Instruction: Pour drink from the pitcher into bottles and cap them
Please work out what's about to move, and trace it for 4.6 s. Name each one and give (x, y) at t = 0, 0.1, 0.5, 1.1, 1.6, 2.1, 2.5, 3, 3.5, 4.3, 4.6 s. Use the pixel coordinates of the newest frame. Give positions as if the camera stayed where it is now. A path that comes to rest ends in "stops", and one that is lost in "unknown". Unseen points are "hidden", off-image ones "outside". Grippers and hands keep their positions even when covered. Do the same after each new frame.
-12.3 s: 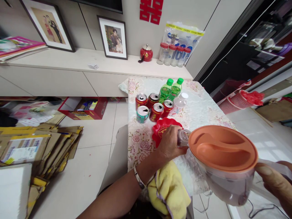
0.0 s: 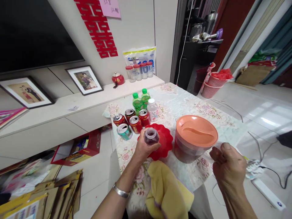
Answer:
clear pitcher with orange lid: hidden hidden (200, 140) (198, 121) (175, 109) (173, 110) stops
white bottle cap: hidden hidden hidden (200, 149) (200, 149) (200, 149) (200, 149) (179, 142) (158, 131) (146, 135) (146, 135)

